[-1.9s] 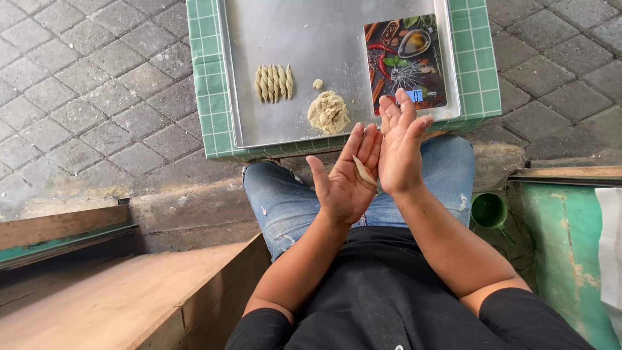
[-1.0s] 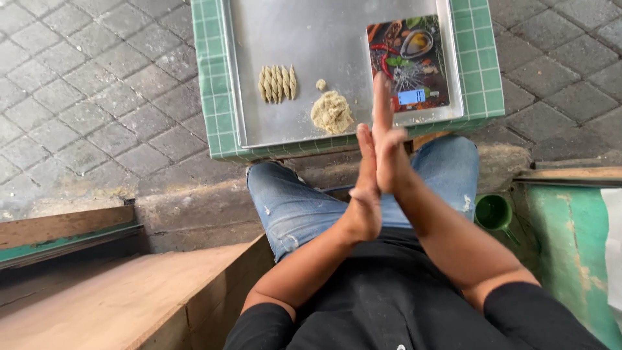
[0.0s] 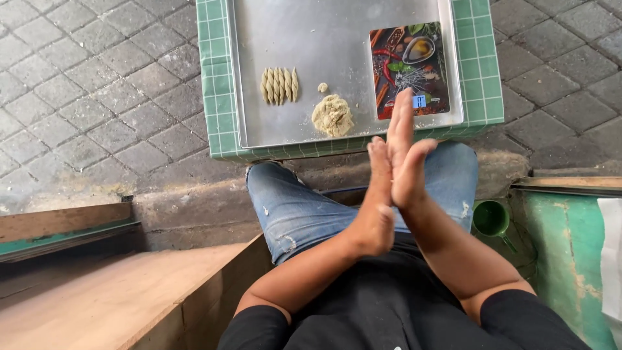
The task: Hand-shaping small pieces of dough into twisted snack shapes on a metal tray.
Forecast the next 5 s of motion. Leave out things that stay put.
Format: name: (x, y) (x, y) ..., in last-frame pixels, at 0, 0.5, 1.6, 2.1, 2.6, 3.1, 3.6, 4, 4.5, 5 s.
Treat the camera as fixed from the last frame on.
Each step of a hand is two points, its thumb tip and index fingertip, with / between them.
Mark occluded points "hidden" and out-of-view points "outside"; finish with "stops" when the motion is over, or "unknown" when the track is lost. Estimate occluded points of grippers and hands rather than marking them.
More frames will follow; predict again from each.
tapered dough strip: hidden (363, 174) hidden (367, 174) (354, 169) (332, 54) stops
small dough piece: (323, 87) (323, 87) (323, 87) (323, 87) (323, 87) (323, 87) (346, 104) (367, 119) (380, 173) (366, 182)
left hand: (385, 216)/(379, 147) (304, 157)/(365, 127) (324, 201)/(374, 103) (308, 158)/(368, 130) (304, 158)/(355, 128) (333, 181)/(363, 180) (347, 181)/(348, 187) (344, 176)/(346, 174) (377, 175)/(374, 169) (374, 189)/(369, 180)
right hand: (431, 149)/(408, 93) (433, 105)/(423, 59) (336, 181)/(373, 100) (432, 110)/(409, 58) (349, 177)/(358, 166) (335, 63)/(342, 58) (318, 90)/(319, 87) (371, 116)/(371, 108) (382, 176)/(384, 169) (366, 188)/(370, 171)

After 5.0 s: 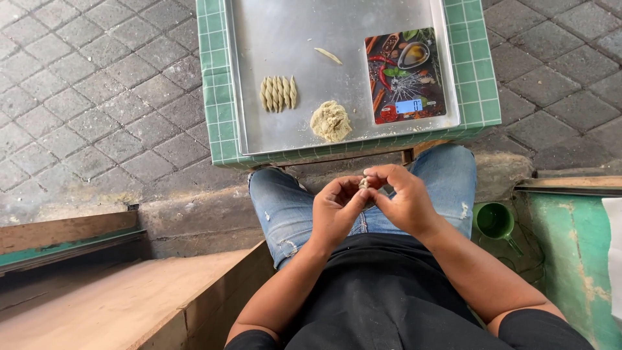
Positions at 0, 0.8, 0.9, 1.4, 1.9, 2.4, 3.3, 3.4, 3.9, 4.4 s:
small dough piece: (363, 184) (361, 195) (363, 195) (359, 198) (358, 191) (360, 201) (359, 196) (356, 192) (360, 204) (361, 205)
left hand: (372, 190)/(367, 182) (359, 186)/(361, 186) (357, 187)/(362, 186) (360, 199)/(359, 199) (357, 192)/(357, 190) (356, 195)/(355, 193) (358, 196)/(358, 193) (357, 193)/(356, 190) (358, 194)/(363, 195) (366, 206)/(362, 199)
right hand: (365, 189)/(368, 173) (361, 200)/(362, 187) (363, 199)/(367, 186) (363, 200)/(364, 197) (358, 199)/(363, 198) (360, 204)/(363, 194) (362, 200)/(364, 199) (361, 199)/(361, 193) (360, 205)/(367, 194) (362, 203)/(366, 202)

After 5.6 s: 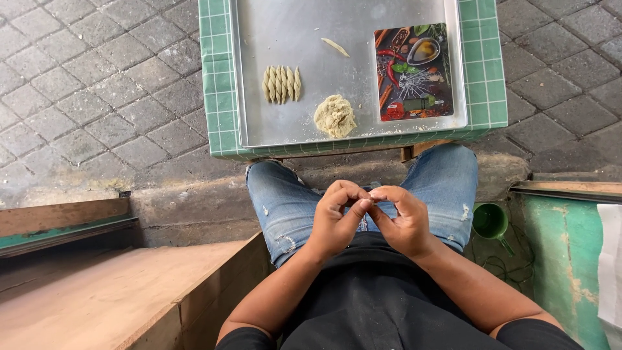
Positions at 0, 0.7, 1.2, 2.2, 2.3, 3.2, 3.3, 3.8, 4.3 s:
small dough piece: (371, 199) (377, 201) (371, 194) (370, 191) (358, 198) hidden hidden hidden (371, 202)
left hand: (368, 198)/(368, 198) (371, 201)/(370, 196) (373, 198)/(368, 190) (364, 185)/(368, 185) (336, 175)/(352, 165) (322, 183)/(334, 114) (344, 208)/(353, 134) (326, 251)/(322, 158) (314, 191)/(373, 141)
right hand: (367, 203)/(374, 195) (373, 212)/(381, 200) (372, 200)/(381, 188) (369, 192)/(377, 189) (360, 201)/(365, 198) (412, 265)/(400, 156) (438, 251)/(425, 135) (453, 284)/(430, 174) (472, 176)/(445, 97)

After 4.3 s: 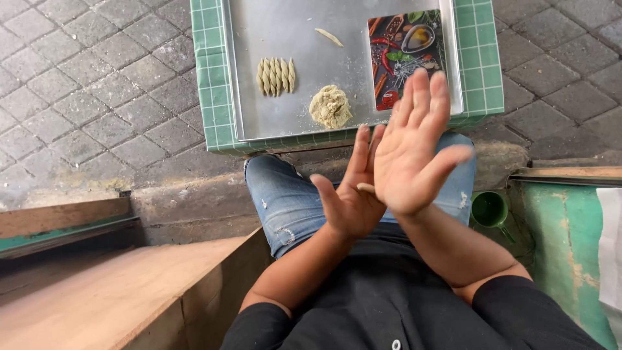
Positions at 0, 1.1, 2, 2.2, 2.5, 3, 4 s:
small dough piece: (367, 188) (362, 179) (359, 170) (358, 169) (358, 166) hidden hidden
left hand: (311, 179)/(368, 128) (297, 163)/(364, 121) (354, 197)/(356, 143) (313, 167)/(352, 133) (299, 143)/(360, 107) (331, 172)/(356, 128) (317, 162)/(355, 120)
right hand: (467, 157)/(438, 79) (437, 127)/(390, 57) (349, 180)/(396, 123) (349, 185)/(388, 119) (433, 95)/(394, 49) (390, 139)/(398, 88) (330, 193)/(342, 125)

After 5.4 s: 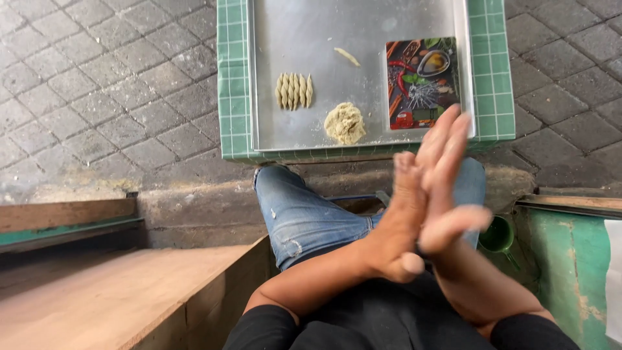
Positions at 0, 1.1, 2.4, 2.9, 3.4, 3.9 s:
tapered dough strip: (347, 56) (347, 56) (347, 56) (345, 56) (351, 99) (360, 161)
small dough piece: hidden (366, 189) (340, 176) (333, 195) (335, 153) (357, 167)
left hand: (408, 266)/(407, 161) (308, 165)/(374, 122) (296, 149)/(343, 128) (318, 183)/(328, 176) (307, 149)/(326, 132) (337, 157)/(350, 143)
right hand: (484, 225)/(461, 118) (446, 171)/(425, 114) (362, 149)/(369, 148) (341, 61)/(348, 52) (334, 135)/(337, 134) (377, 161)/(373, 160)

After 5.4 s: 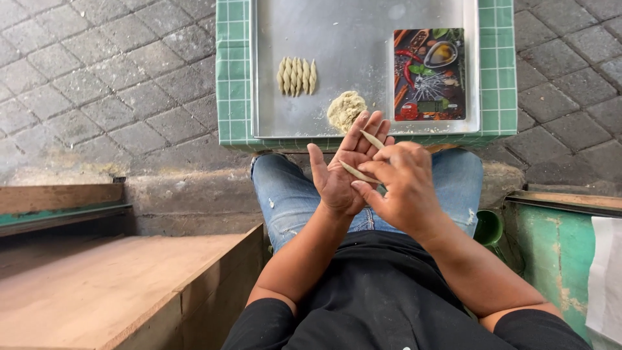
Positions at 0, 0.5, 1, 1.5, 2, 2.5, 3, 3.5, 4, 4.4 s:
tapered dough strip: (372, 139) (358, 150) (364, 143) (380, 136) (408, 143) (359, 164) stops
small dough piece: (358, 173) (354, 177) (363, 170) (346, 178) (335, 184) (326, 189) (335, 181) (336, 176) (327, 177) (325, 175)
left hand: (304, 149)/(366, 115) (320, 148)/(366, 120) (307, 144)/(368, 104) (302, 137)/(369, 97) (304, 143)/(370, 109) (314, 161)/(324, 168) (325, 166)/(333, 162) (324, 162)/(335, 157) (319, 160)/(326, 160) (317, 159)/(322, 159)
right hand: (355, 181)/(362, 169) (373, 147)/(378, 134) (357, 175)/(365, 150) (316, 214)/(329, 140) (322, 204)/(333, 126) (487, 146)/(479, 141) (455, 165)/(445, 167) (430, 166)/(425, 164) (451, 177)/(447, 173) (483, 179)/(480, 175)

